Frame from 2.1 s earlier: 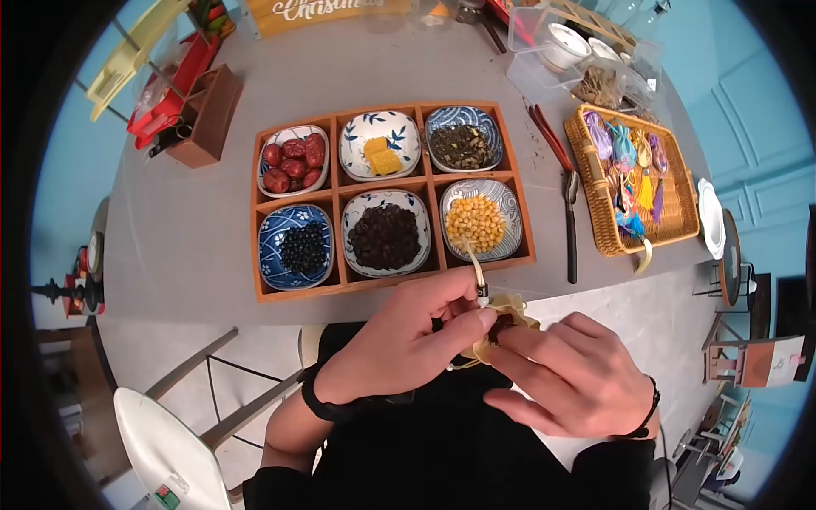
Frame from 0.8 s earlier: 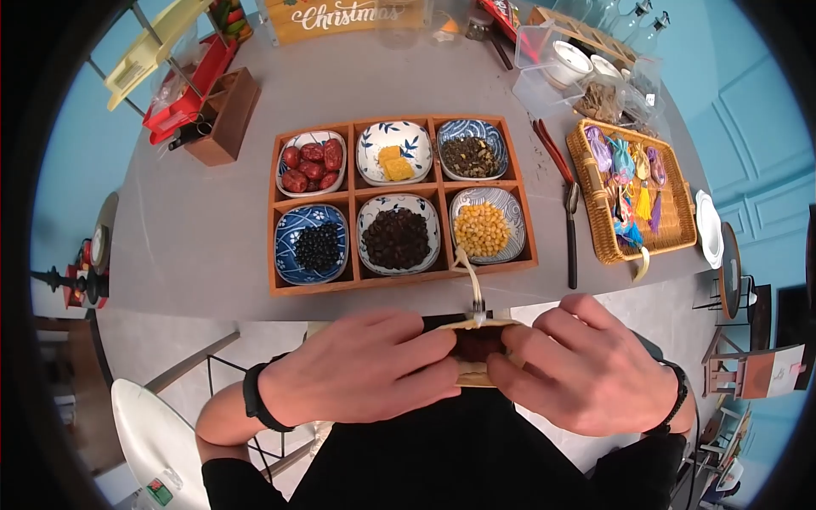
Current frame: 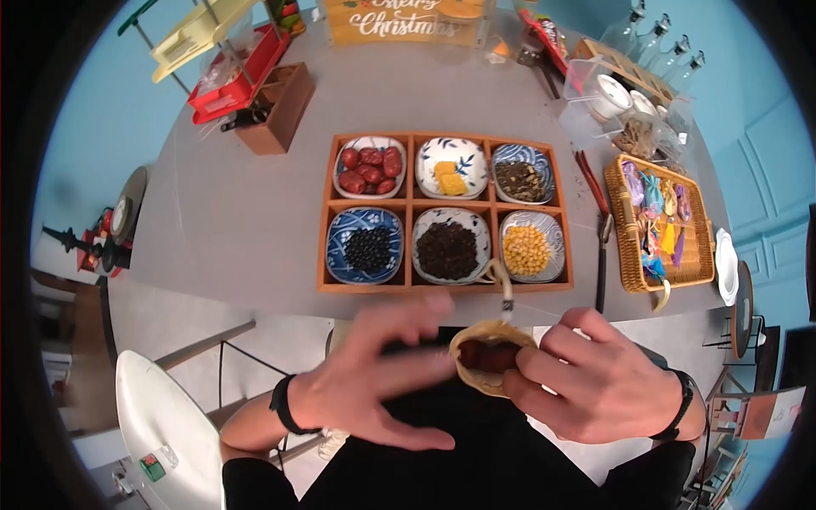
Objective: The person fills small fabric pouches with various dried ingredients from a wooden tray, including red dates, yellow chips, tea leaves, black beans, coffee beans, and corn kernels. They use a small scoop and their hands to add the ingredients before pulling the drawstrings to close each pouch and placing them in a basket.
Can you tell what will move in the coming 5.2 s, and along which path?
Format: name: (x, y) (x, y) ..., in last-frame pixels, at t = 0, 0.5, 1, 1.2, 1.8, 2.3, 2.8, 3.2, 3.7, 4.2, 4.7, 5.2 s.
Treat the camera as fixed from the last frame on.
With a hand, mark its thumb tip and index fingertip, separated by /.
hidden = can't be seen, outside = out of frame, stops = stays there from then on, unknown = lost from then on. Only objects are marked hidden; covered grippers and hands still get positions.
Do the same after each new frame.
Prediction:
pale yellow drawstring pouch: (491, 357) (454, 369) (424, 346) (423, 351) (392, 346) (393, 335) (396, 344) (389, 336) (385, 328) (392, 344) (406, 343) (362, 354)
red date: hidden (450, 354) (407, 286) (385, 249) hidden hidden hidden hidden hidden hidden hidden hidden
red date: hidden hidden hidden (419, 347) (392, 335) (385, 285) (378, 224) (373, 170) (377, 184) stops
red date: hidden hidden hidden hidden (358, 348) hidden hidden hidden hidden hidden (379, 331) (368, 158)
left hand: (443, 436)/(473, 365) (453, 384)/(464, 338) (423, 361)/(430, 323) (409, 367)/(417, 329) (375, 355)/(370, 314) (378, 356)/(378, 306) (382, 364)/(382, 313) (373, 361)/(370, 318) (364, 354)/(358, 309) (379, 354)/(382, 304) (388, 355)/(401, 325) (360, 362)/(362, 330)
right hand: (544, 401)/(532, 385) (479, 400)/(454, 376) (429, 345)/(426, 324) (398, 260)/(402, 235) (350, 272)/(329, 244) (395, 336)/(397, 321) (409, 350)/(395, 336) (378, 182)/(355, 155) (375, 251)/(341, 233) (398, 352)/(396, 344) (405, 345)/(387, 321) (355, 167)/(361, 146)

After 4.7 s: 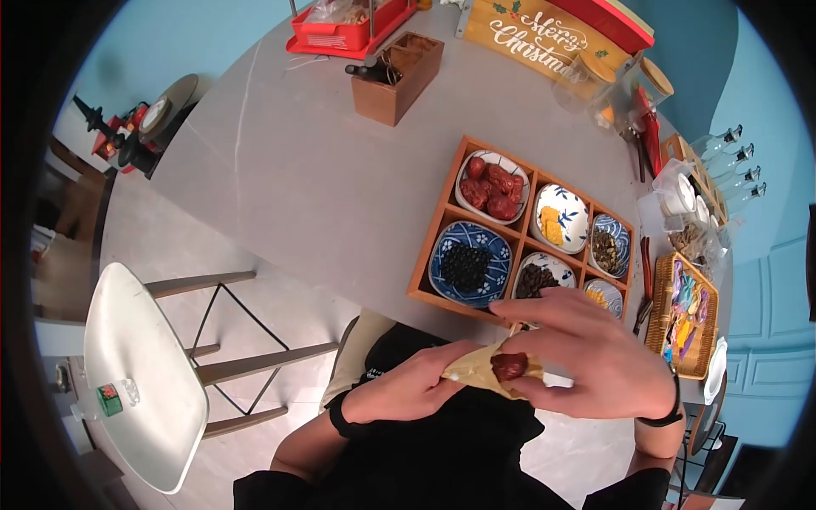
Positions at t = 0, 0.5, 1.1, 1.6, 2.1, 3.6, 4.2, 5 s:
pale yellow drawstring pouch: (481, 370) (434, 370) (477, 352) (291, 251) (322, 169) stops
cream pouch with colorful print: (671, 350) (671, 350) (671, 350) (671, 350) (671, 350) (650, 400) (587, 403) (605, 390)
red date: (509, 366) (514, 183) hidden hidden hidden hidden hidden hidden
left hand: (470, 380)/(491, 354) (439, 380)/(448, 348) (478, 368)/(493, 337) (281, 214)/(293, 201) (322, 152)/(300, 120) (618, 428)/(639, 374) (565, 404)/(591, 383) (584, 409)/(596, 390)
right hand: (529, 383)/(525, 359) (499, 187)/(509, 168) (515, 368)/(518, 348) (594, 362)/(601, 325) (685, 372)/(684, 355) (623, 422)/(654, 388) (600, 418)/(608, 398) (595, 415)/(602, 415)

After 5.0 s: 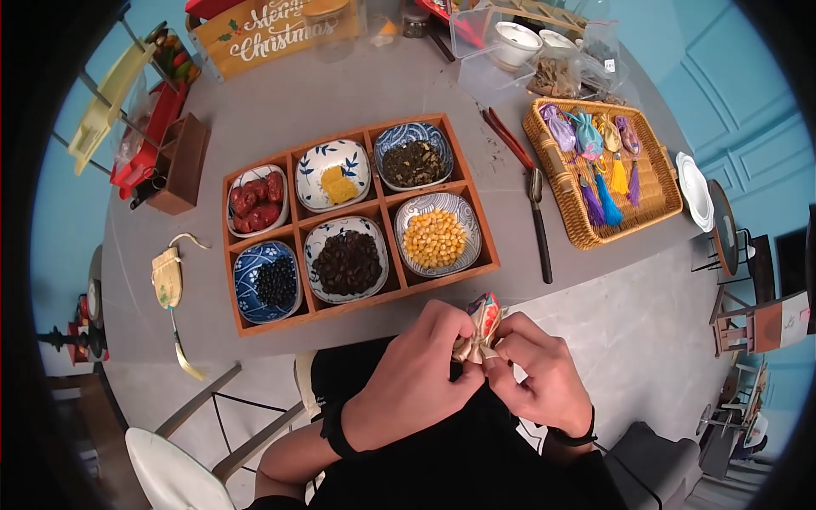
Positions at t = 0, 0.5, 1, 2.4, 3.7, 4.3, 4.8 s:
cream pouch with colorful print: (482, 328) (499, 317) (513, 315) (517, 320) (415, 402) (389, 390) (383, 387)
bunch of yellow chips: hidden hidden (502, 307) (513, 311) (439, 388) hidden hidden
left hand: (470, 361)/(467, 334) (477, 322)/(462, 315) (484, 308)/(465, 311) (483, 294)/(490, 278) (444, 394)/(454, 355) (423, 409)/(426, 355) (409, 410)/(419, 349)
right hand: (489, 363)/(499, 360) (517, 341)/(525, 341) (541, 328)/(543, 291) (563, 353)/(550, 332) (452, 413)/(434, 389) (415, 406)/(411, 386) (409, 396)/(403, 378)

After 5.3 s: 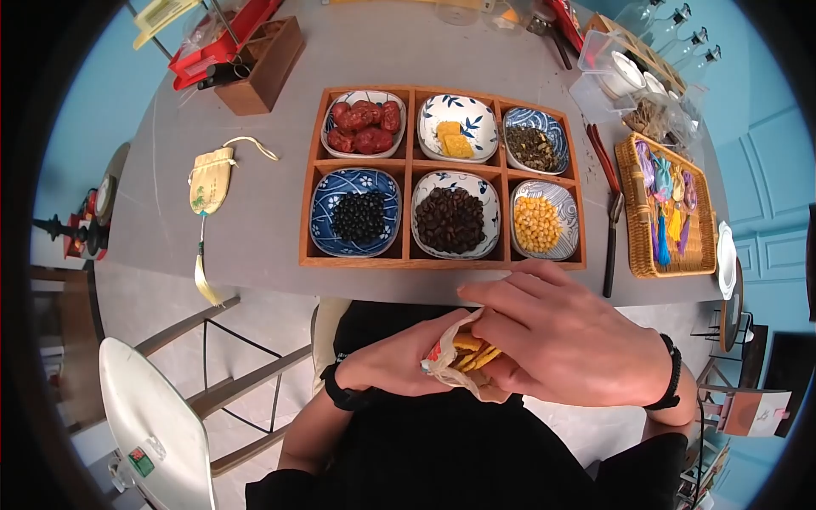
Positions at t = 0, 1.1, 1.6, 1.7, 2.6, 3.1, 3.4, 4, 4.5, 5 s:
cream pouch with colorful print: (465, 360) (432, 351) (430, 333) (430, 335) (429, 324) (280, 301) (269, 291) (305, 284) (407, 263) (196, 176)
bunch of yellow chips: (476, 353) (481, 126) (466, 133) stops
single yellow chip: hidden (421, 341) (426, 314) (430, 296) (469, 132) hidden hidden hidden hidden hidden
left hand: (475, 392)/(493, 331) (431, 394)/(451, 333) (435, 360)/(449, 305) (447, 357)/(457, 300) (442, 349)/(450, 305) (318, 343)/(328, 294) (302, 320)/(317, 275) (359, 328)/(363, 280) (394, 288)/(413, 281) (191, 182)/(197, 175)
right hand: (506, 370)/(503, 343) (488, 143)/(491, 111) (476, 357)/(456, 337) (471, 341)/(460, 318) (502, 139)/(495, 126) (416, 499)/(380, 458) outside outside (436, 279)/(433, 271) (574, 230)/(561, 214)

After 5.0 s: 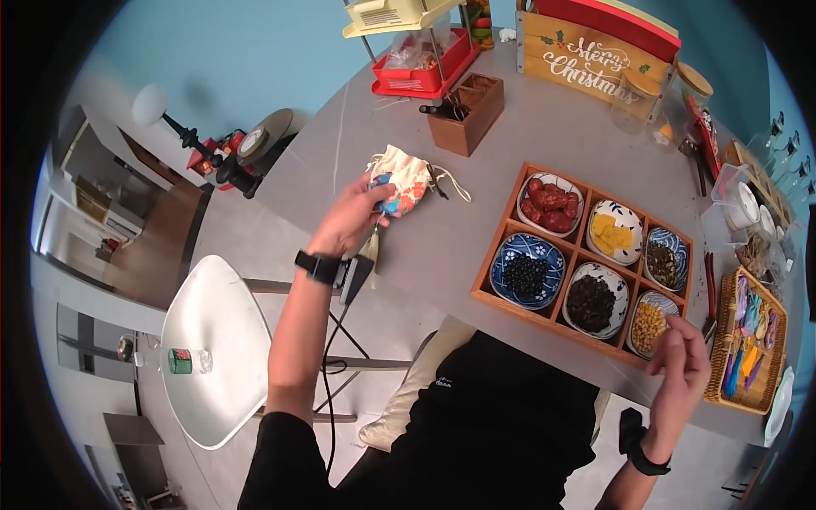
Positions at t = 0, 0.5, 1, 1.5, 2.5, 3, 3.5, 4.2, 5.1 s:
purple drawstring pouch: (771, 328) (771, 328) (772, 329) (786, 325) (637, 390) (630, 399) (619, 425) (641, 416) (659, 430)
left hand: (394, 184)/(397, 180) (388, 187)/(386, 162) (371, 197)/(392, 169) (420, 272)/(426, 254) (628, 400)/(643, 375) (604, 398)/(627, 385) (599, 423)/(619, 419) (627, 434)/(629, 415) (659, 424)/(657, 416)
right hand: (673, 335)/(668, 320) (751, 385)/(746, 375) (773, 345)/(772, 342) (783, 329)/(777, 339) (630, 410)/(642, 380) (666, 409)/(670, 404) (617, 435)/(622, 426) (631, 437)/(636, 434) (654, 441)/(660, 435)

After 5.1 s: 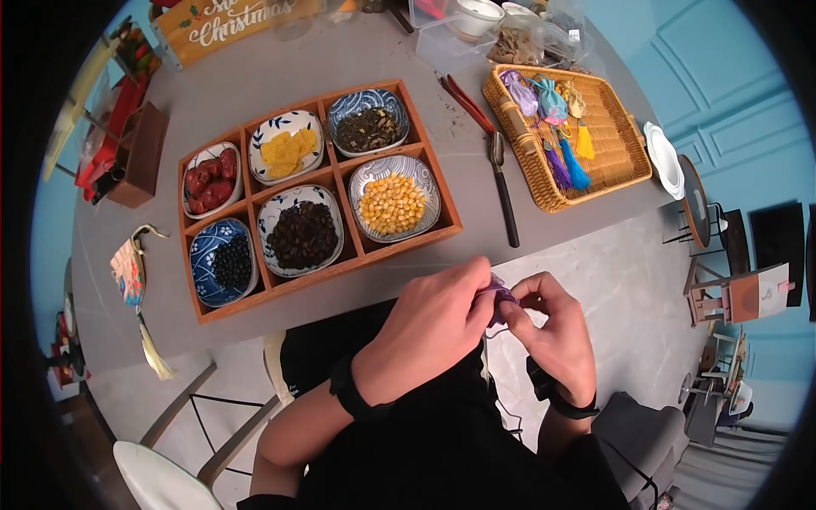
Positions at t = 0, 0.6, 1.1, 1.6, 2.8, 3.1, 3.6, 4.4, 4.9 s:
purple drawstring pouch: (497, 301) (521, 287) (528, 295) (516, 284) (534, 290) (553, 269) (505, 193) (434, 95) (404, 90)
left hand: (491, 294)/(476, 289) (506, 262)/(497, 261) (502, 295)/(502, 283) (508, 325)/(520, 307) (513, 337)/(528, 308) (518, 328)/(504, 213) (534, 240)/(513, 179) (475, 92)/(480, 106) (411, 59)/(470, 65)
right hand: (509, 308)/(514, 296) (533, 305)/(530, 276) (552, 300)/(554, 302) (540, 285)/(541, 296) (552, 276)/(557, 283) (580, 244)/(585, 254) (548, 196)/(531, 134) (497, 121)/(463, 128) (462, 78)/(460, 100)

